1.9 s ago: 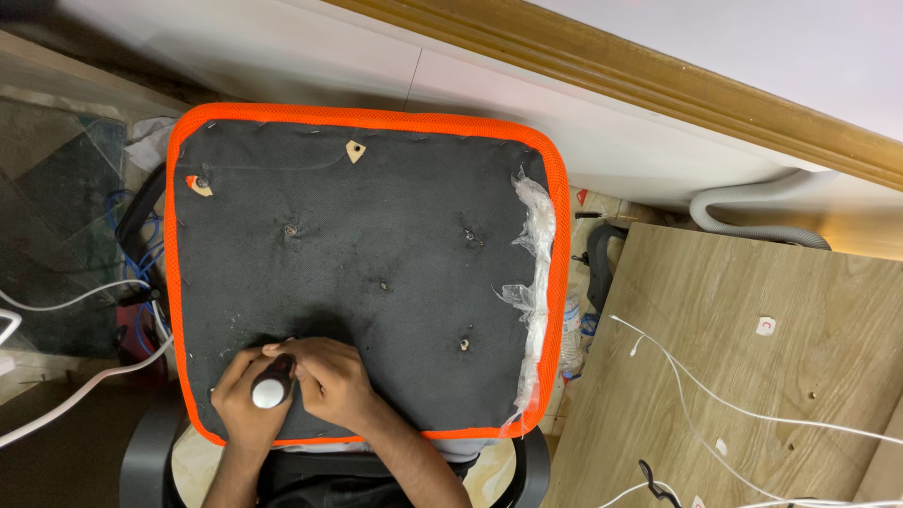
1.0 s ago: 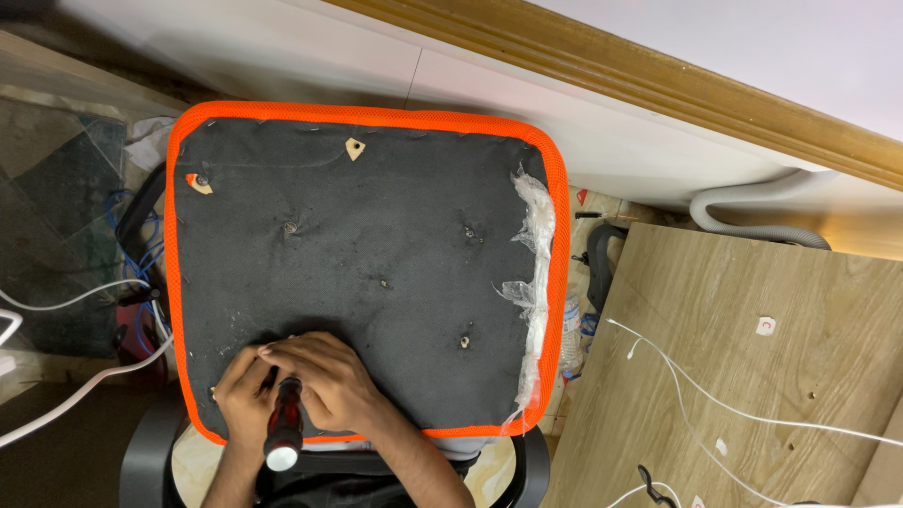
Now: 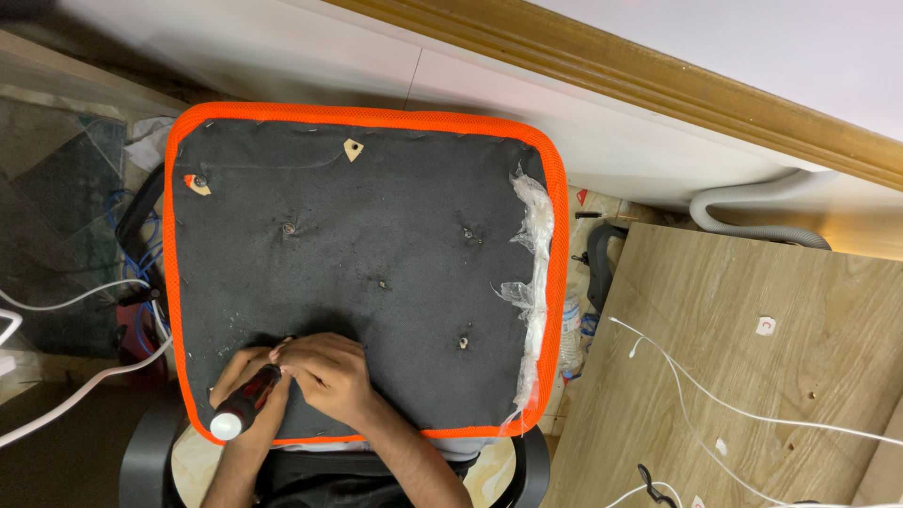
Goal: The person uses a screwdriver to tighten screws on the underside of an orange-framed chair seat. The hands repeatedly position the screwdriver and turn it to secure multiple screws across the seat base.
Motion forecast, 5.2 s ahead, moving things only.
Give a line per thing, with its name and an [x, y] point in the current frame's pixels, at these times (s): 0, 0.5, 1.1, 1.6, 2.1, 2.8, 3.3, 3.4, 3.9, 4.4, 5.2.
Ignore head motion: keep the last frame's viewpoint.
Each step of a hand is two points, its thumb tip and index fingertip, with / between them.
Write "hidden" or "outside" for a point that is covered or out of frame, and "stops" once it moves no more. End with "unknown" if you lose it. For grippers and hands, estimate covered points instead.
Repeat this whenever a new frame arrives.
red and black screwdriver: [251, 394] [258, 405] [253, 387] [257, 415] [253, 412] [302, 419] [315, 399] [328, 392] [270, 430] [249, 420] [243, 429]
right hand: [285, 356]/[278, 358] [291, 358]/[279, 365] [277, 392]/[267, 351] [281, 395]/[260, 371] [284, 384]/[272, 373] [289, 442]/[264, 382] [275, 414]/[308, 372] [284, 410]/[321, 349] [278, 422]/[242, 406] [264, 395]/[248, 390] [257, 414]/[228, 405]

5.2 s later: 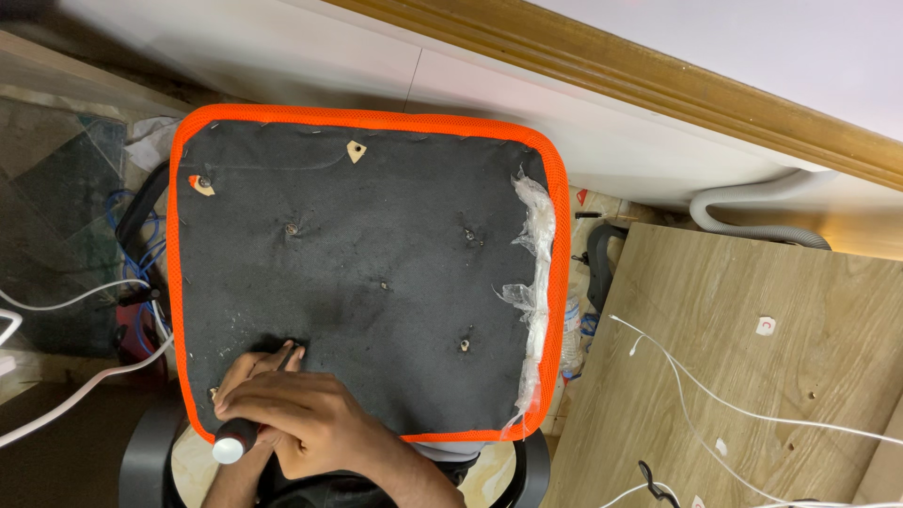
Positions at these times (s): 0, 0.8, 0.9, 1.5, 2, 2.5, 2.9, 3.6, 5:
red and black screwdriver: [244, 429] [243, 414] [250, 418] [262, 428] [247, 435] [338, 392] [527, 378] [487, 380] [493, 355]
black chair seat with orange edge: [367, 277] [367, 277] [367, 277] [367, 277] [367, 277] [367, 277] [357, 278] [347, 280] [332, 278]
left hand: [300, 359]/[293, 352] [304, 361]/[293, 348] [302, 363]/[289, 349] [301, 363]/[290, 348] [296, 359]/[286, 358] [294, 357]/[288, 351] [287, 362]/[290, 351] [265, 392]/[282, 359] [443, 361]/[451, 347]
right hand: [258, 414]/[229, 406] [261, 425]/[231, 382] [254, 425]/[225, 381] [271, 420]/[238, 425] [262, 423]/[235, 412] [313, 383]/[307, 371] [475, 349]/[477, 347] [461, 346]/[461, 350] [478, 344]/[478, 340]

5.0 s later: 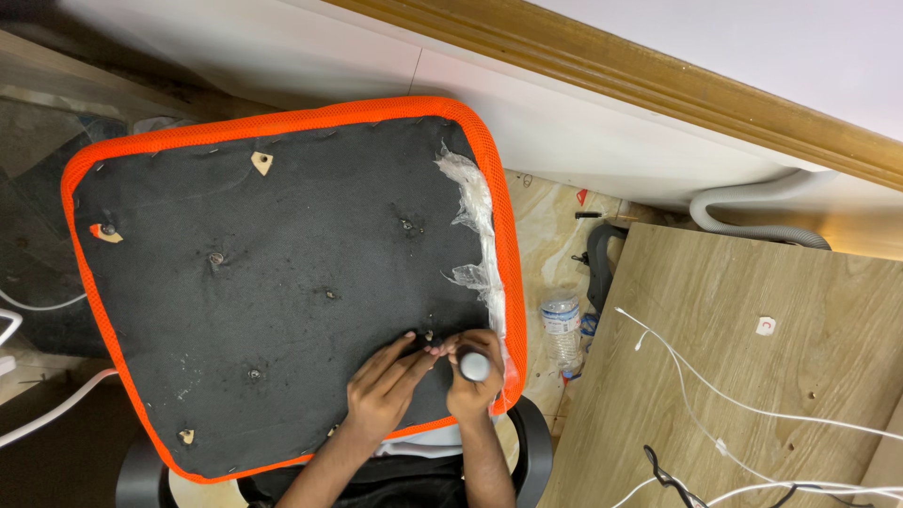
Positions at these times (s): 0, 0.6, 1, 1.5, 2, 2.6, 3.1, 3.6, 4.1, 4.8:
red and black screwdriver: [468, 361] [530, 375] [522, 372] [529, 376] [522, 382] [476, 385] [498, 400] [507, 383] [493, 381] [503, 392]
left hand: [419, 368]/[425, 354] [409, 353]/[424, 339] [411, 347]/[427, 337] [413, 346]/[430, 329] [412, 341]/[430, 318] [423, 344]/[433, 329] [425, 341]/[430, 316] [425, 340]/[426, 312] [424, 343]/[418, 310] [425, 347]/[428, 321]

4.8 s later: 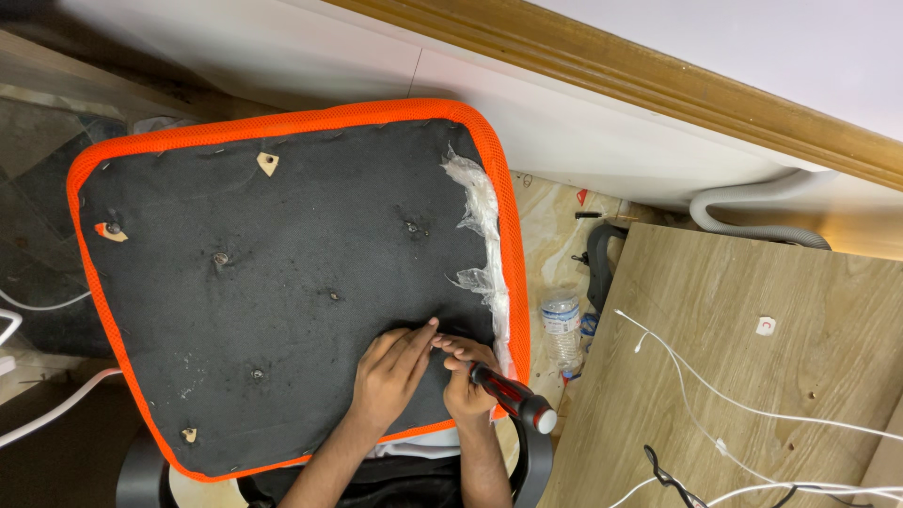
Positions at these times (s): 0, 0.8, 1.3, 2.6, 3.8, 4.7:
red and black screwdriver: [505, 392] [476, 373] [501, 398] [524, 369] [507, 392] [480, 411]
right hand: [454, 351]/[457, 348] [437, 352]/[446, 348] [441, 355]/[442, 359] [460, 358]/[457, 359] [451, 352]/[450, 357] [439, 356]/[441, 360]

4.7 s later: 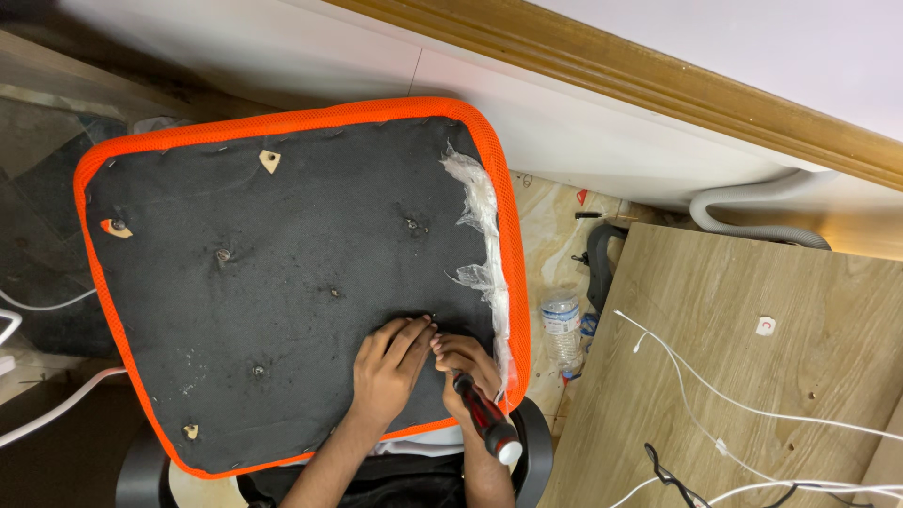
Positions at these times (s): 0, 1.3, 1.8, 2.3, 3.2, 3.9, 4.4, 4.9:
red and black screwdriver: [481, 409] [475, 384] [475, 379] [466, 390] [472, 344] [488, 359] [483, 348] [491, 365]
left hand: [431, 343]/[432, 326] [429, 344]/[430, 325] [424, 345]/[428, 327] [425, 343]/[426, 329] [406, 378]/[388, 315] stops
right hand: [440, 354]/[442, 358] [426, 350]/[443, 345] [430, 348]/[449, 342] [429, 357]/[444, 349] [448, 341]/[445, 335] [447, 342]/[445, 339] [447, 339]/[447, 335] [444, 344]/[440, 338]

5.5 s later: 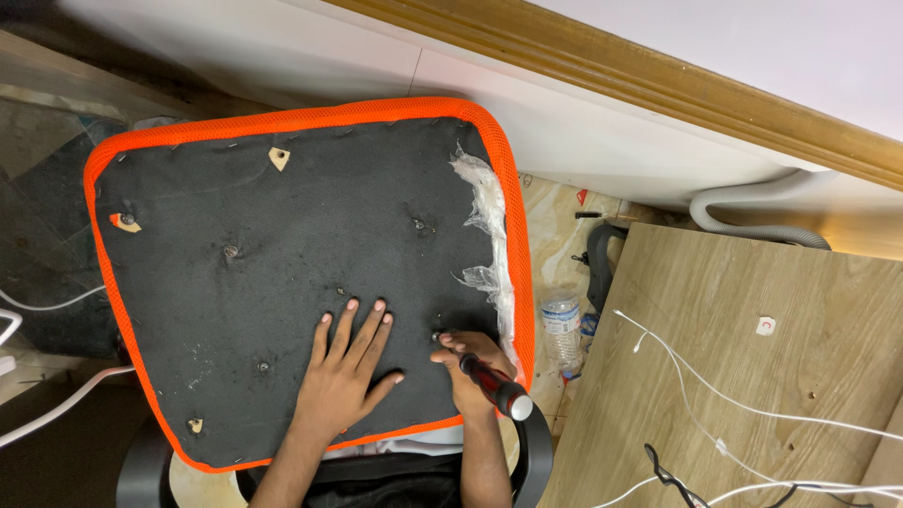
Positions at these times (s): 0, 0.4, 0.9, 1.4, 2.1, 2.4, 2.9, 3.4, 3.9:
red and black screwdriver: [490, 381] [488, 390] [488, 369] [491, 372] [485, 394] [491, 390] [479, 313] [402, 276] [399, 279]
right hand: [440, 348]/[458, 341] [445, 350]/[444, 344] [440, 344]/[452, 337] [444, 344]/[451, 333] [427, 351]/[436, 336] [443, 352]/[436, 332] [444, 332]/[446, 319] [446, 331]/[447, 315] [442, 351]/[435, 306]

